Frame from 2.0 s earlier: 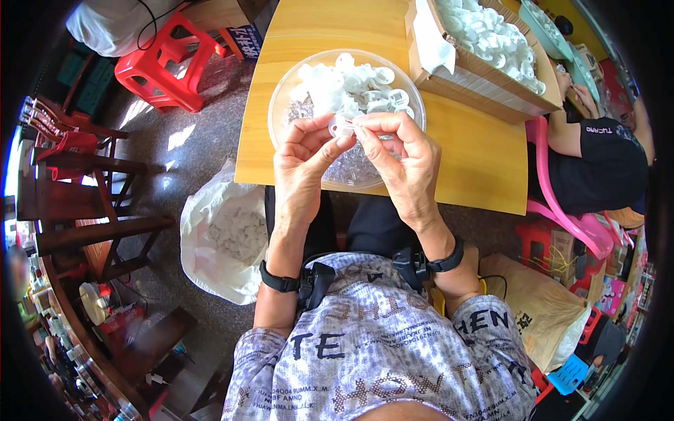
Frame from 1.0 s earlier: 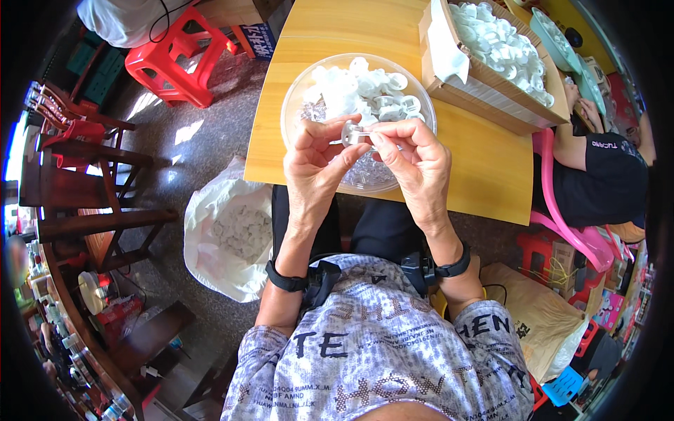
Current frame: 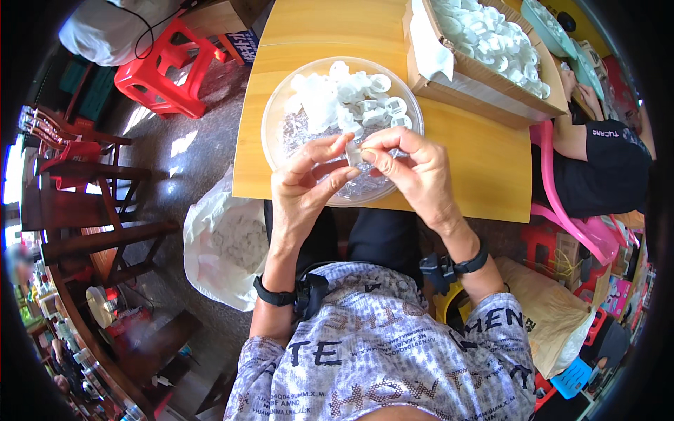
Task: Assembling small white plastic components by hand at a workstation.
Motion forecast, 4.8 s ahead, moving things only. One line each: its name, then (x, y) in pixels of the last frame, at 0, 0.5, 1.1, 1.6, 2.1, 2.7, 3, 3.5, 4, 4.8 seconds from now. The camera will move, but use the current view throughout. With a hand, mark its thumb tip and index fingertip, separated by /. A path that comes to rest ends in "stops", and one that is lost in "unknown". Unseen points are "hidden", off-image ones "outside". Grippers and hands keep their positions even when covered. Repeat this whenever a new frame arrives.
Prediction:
white round plastic cap: hidden (325, 127) (312, 131) (329, 151) (347, 161) (349, 165) (308, 143) (319, 147) (323, 151) (320, 157)
small clear plastic pin: hidden hidden hidden (362, 138) (349, 150) (346, 156) (340, 153) (329, 147) (330, 154) (331, 158)
left hand: (354, 172)/(350, 146) (339, 127)/(325, 121) (310, 141)/(304, 141) (329, 153)/(335, 138) (337, 160)/(346, 152) (333, 163)/(341, 159) (298, 153)/(301, 122) (319, 162)/(316, 124) (329, 164)/(323, 129) (324, 170)/(323, 133)
right hand: (373, 153)/(374, 150) (493, 16)/(500, 7) (357, 146)/(359, 138) (372, 139)/(368, 134) (364, 148)/(360, 142) (360, 159)/(357, 154) (361, 132)/(357, 126) (338, 160)/(339, 148) (343, 161)/(343, 151) (347, 165)/(345, 156)

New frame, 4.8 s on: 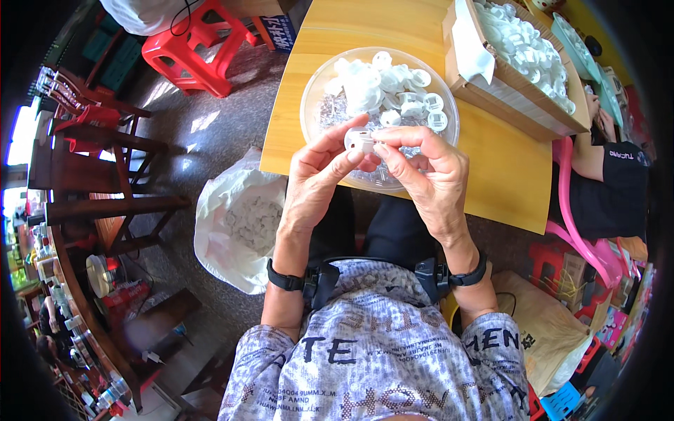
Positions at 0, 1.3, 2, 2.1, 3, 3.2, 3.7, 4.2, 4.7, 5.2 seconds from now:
white round plastic cap: (358, 140) (361, 145) (373, 151) (373, 151) (466, 84) hidden hidden hidden hidden hidden
white round plastic cap: (391, 119) (391, 119) (391, 119) (391, 119) (391, 119) (387, 122) (361, 114) (349, 137) (355, 135) (358, 134)
left hand: (361, 153)/(361, 118) (364, 157)/(365, 122) (376, 171)/(372, 135) (377, 172)/(373, 136) (394, 141)/(388, 101) (390, 131)/(383, 115) (365, 125)/(357, 112) (355, 146)/(350, 127) (360, 146)/(355, 127) (365, 142)/(361, 122)
right hand: (385, 151)/(385, 140) (384, 155)/(387, 146) (390, 157)/(394, 148) (391, 156)/(395, 148) (482, 90)/(482, 87) (560, 36)/(567, 23) (397, 134)/(397, 127) (390, 144)/(393, 134) (397, 136)/(401, 138) (403, 131)/(405, 129)

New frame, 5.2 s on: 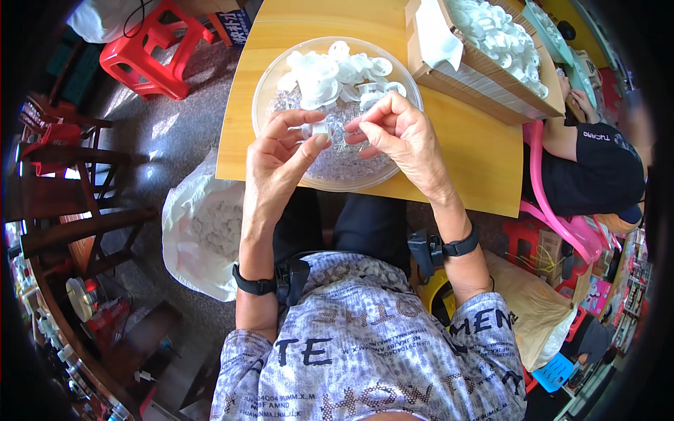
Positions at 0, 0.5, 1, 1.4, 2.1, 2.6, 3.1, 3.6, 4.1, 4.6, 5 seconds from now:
white round plastic cap: (316, 131) (323, 135) (331, 145) (336, 138) (335, 132) (333, 131) (335, 133) (342, 128) (347, 133) (536, 8) hidden
small clear plastic pin: (358, 125) (346, 141) (349, 142) (348, 127) (341, 131) (341, 129) (344, 130) (354, 125) hidden hidden hidden
left hand: (323, 139)/(318, 117) (334, 142)/(333, 123) (336, 141)/(336, 137) (336, 136)/(336, 126) (347, 148)/(322, 99) (347, 147)/(328, 105) (345, 148)/(336, 108) (343, 146)/(335, 105) (342, 154)/(341, 120) (333, 87)/(335, 67) (316, 69)/(313, 62)
right hand: (364, 124)/(366, 121) (362, 131)/(357, 107) (356, 147)/(354, 131) (358, 135)/(357, 128) (353, 140)/(355, 130) (355, 138)/(357, 129) (355, 134)/(359, 128) (362, 130)/(362, 124) (362, 135)/(362, 131) (547, 19)/(549, 12) (353, 126)/(360, 122)

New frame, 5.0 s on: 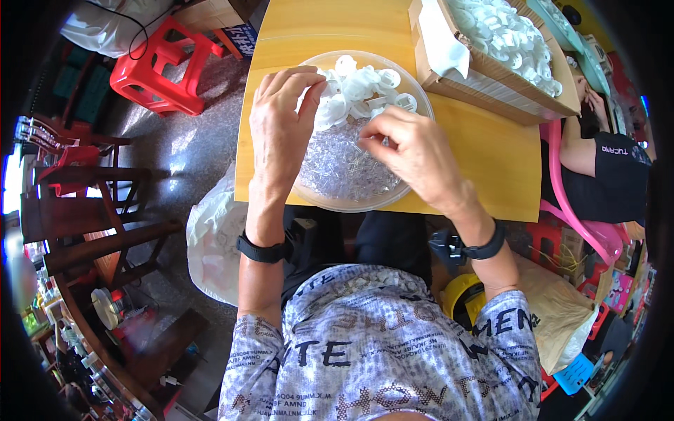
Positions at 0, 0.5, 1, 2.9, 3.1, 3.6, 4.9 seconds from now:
white round plastic cap: hidden (320, 146) (347, 160) (344, 150) stops
left hand: (322, 88)/(318, 81) (297, 145)/(304, 135) (336, 159)/(348, 149) (348, 168)/(334, 139) stops
right hand: (364, 144)/(371, 138) (362, 144)/(365, 139) (378, 146)/(371, 142) (366, 163)/(371, 156) stops

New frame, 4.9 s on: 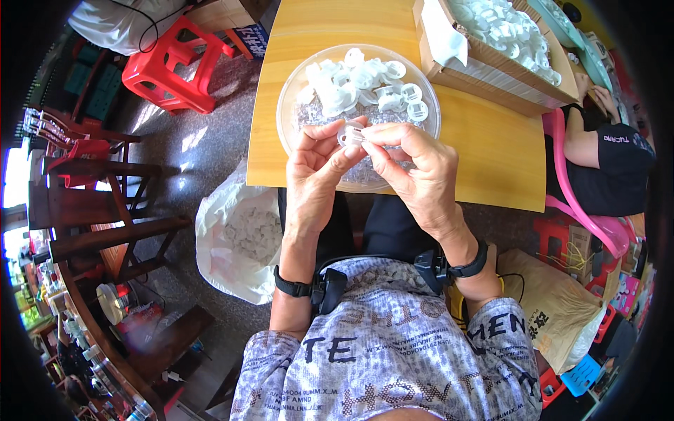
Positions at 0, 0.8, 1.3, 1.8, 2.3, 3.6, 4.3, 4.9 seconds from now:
white round plastic cap: (351, 136) (352, 138) (353, 138) (361, 141) (370, 141) hidden hidden hidden
white round plastic cap: hidden hidden hidden hidden hidden (334, 135) (336, 183) (367, 228)
left hand: (355, 149)/(341, 125) (360, 154)/(343, 131) (364, 156)/(344, 134) (360, 158)/(349, 128) (371, 160)/(365, 133) (338, 147)/(320, 128) (344, 194)/(337, 171) (359, 230)/(366, 218)
right hand: (371, 147)/(374, 138) (374, 149)/(377, 139) (374, 145)/(377, 135) (378, 146)/(380, 139) (384, 139)/(386, 138) (375, 141)/(378, 132) (396, 106)/(393, 108) (380, 230)/(375, 195)

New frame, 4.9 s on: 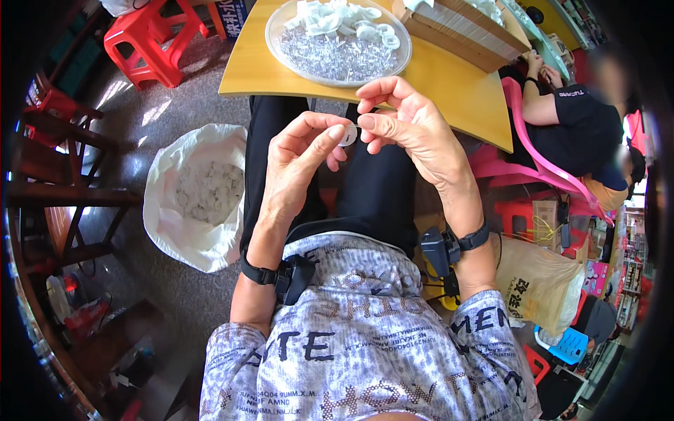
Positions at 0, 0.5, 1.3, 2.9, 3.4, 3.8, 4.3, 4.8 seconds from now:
white round plastic cap: (347, 134) (337, 145) (331, 131) (319, 134) (320, 134) (326, 132) (325, 132) (332, 149)
small clear plastic pin: (357, 125) (348, 136) (340, 130) (328, 131) (328, 131) (337, 127) hidden hidden
left hand: (339, 131)/(345, 126) (333, 138)/(334, 139) (321, 139)/(324, 115) (328, 149)/(304, 132) (329, 148)/(306, 134) (326, 150)/(316, 129) (324, 148)/(312, 127) (338, 167)/(335, 140)
right hand: (365, 119)/(357, 95) (355, 132)/(349, 118) (347, 136)/(350, 132) (335, 135)/(342, 134) (336, 134)/(341, 134) (347, 125)/(351, 127) (344, 128)/(342, 126) (340, 145)/(339, 141)

